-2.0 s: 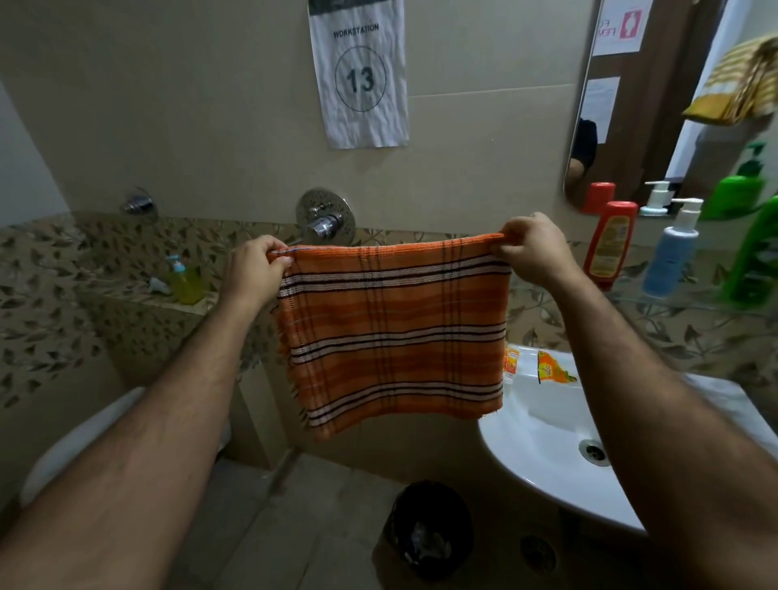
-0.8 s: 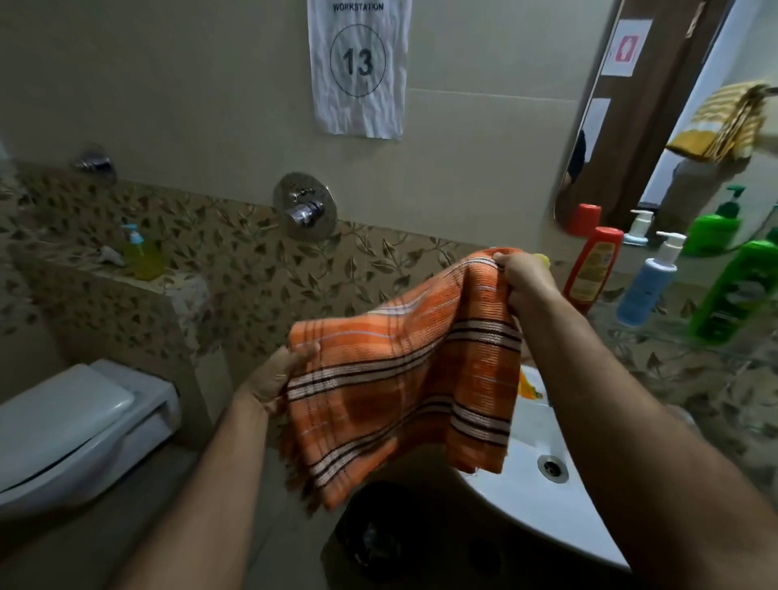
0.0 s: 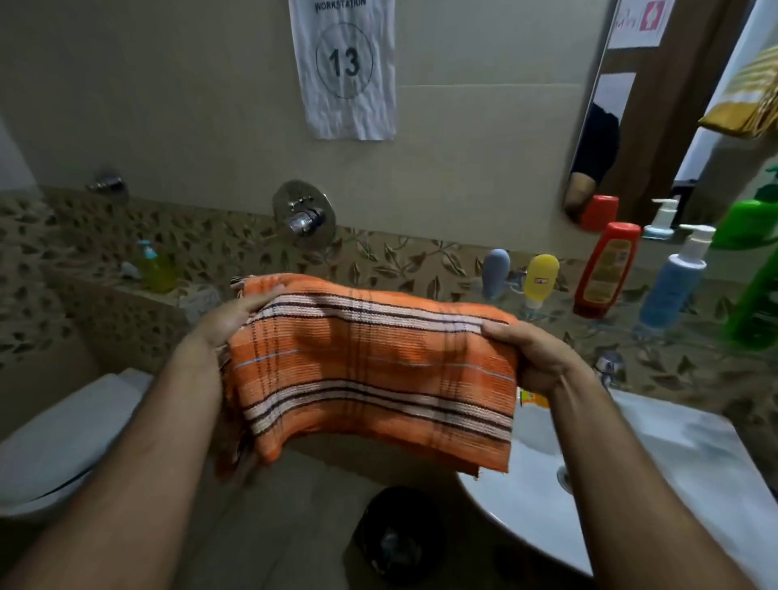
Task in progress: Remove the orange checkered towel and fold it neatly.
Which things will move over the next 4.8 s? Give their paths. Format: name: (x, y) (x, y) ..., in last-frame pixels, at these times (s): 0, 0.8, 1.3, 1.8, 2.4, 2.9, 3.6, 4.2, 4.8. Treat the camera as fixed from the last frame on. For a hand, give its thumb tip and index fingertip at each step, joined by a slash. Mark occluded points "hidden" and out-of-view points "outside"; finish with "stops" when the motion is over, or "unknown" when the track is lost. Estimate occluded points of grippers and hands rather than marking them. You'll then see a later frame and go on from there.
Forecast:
orange checkered towel: (374, 371) (366, 422) (369, 382) (422, 364) (473, 373) (476, 371) (513, 364) (507, 366) (526, 369)
left hand: (288, 295)/(303, 311) (266, 397)/(241, 357) (272, 337)/(263, 308) (308, 335)/(301, 330) (479, 337)/(463, 292) (473, 316)/(456, 291) (510, 272)/(528, 303) (460, 260)/(473, 293) (514, 253)/(541, 287)
right hand: (476, 327)/(461, 323) (452, 370)/(447, 345) (484, 352)/(483, 340) (509, 295)/(515, 296) (470, 273)/(462, 260) (513, 305)/(505, 256) (522, 275)/(522, 257) (555, 265)/(542, 267) (540, 258)/(525, 257)

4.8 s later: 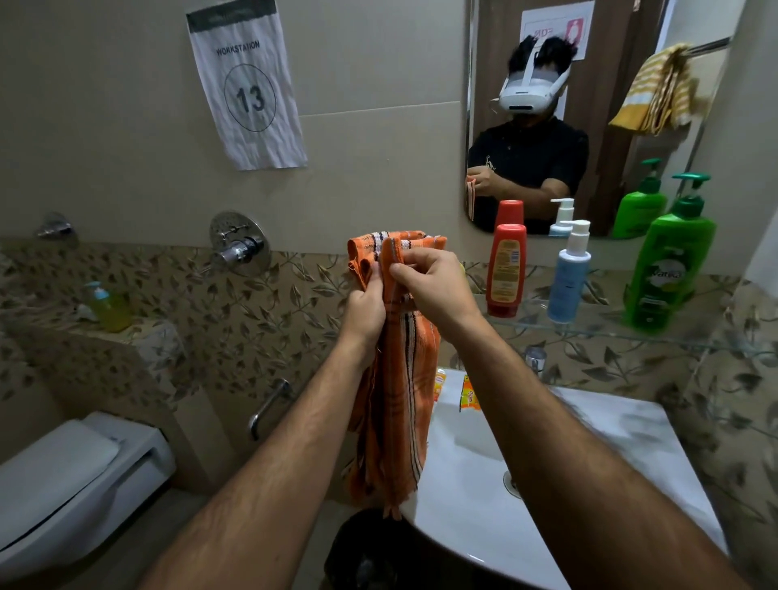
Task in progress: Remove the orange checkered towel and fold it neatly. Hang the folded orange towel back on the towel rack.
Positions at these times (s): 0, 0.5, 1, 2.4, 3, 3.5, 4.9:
orange checkered towel: (396, 371) (405, 345) (415, 301) (689, 262) outside outside outside
left hand: (378, 262)/(410, 291) (388, 247)/(406, 258) (379, 212)/(423, 224) (649, 220)/(671, 197) (748, 112)/(770, 86) outside outside
right hand: (395, 264)/(384, 264) (415, 256)/(409, 234) (422, 235)/(467, 211) (721, 186)/outside outside outside outside

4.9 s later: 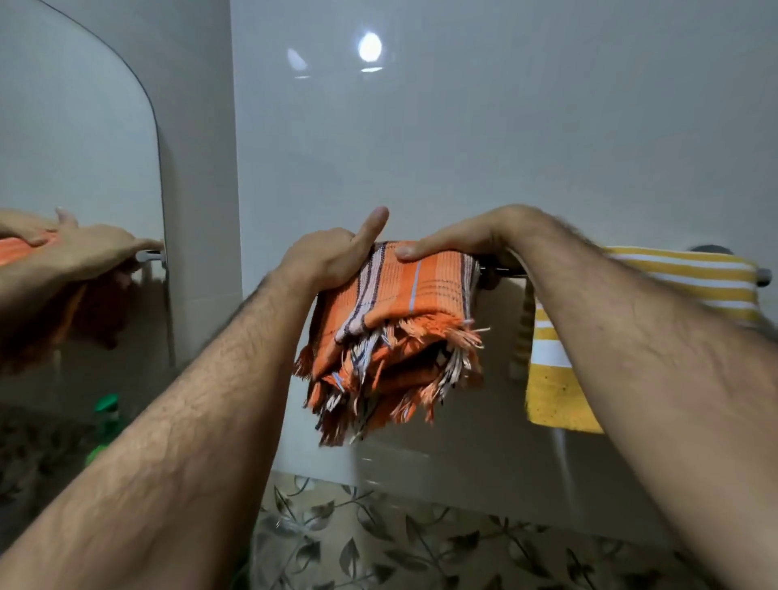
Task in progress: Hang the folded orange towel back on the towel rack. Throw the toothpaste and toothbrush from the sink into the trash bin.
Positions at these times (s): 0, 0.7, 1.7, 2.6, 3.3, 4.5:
left hand: (382, 212)/(360, 258) (387, 279)/(373, 278) (368, 316)/(353, 300) (384, 409)/(340, 378) outside unknown
right hand: (395, 258)/(436, 287) (413, 310)/(474, 292) (394, 347)/(411, 335) (428, 431)/(450, 407) outside outside

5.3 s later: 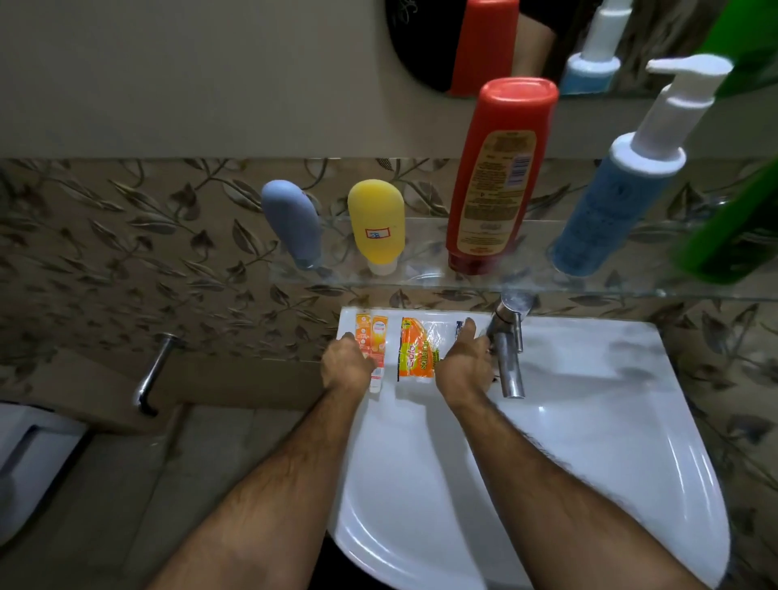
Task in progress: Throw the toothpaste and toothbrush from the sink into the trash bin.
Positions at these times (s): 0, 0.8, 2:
orange and white toothpaste box: (372, 344) (260, 354) (301, 471)
orange and yellow packet: (418, 349) (302, 354) (332, 483)
thin black toothbrush: (459, 328) (340, 346) (348, 472)
left hand: (372, 360)/(353, 348) (257, 367)/(263, 361) (300, 476)/(299, 473)
right hand: (452, 365)/(470, 324) (333, 358)/(325, 357) (336, 487)/(351, 481)

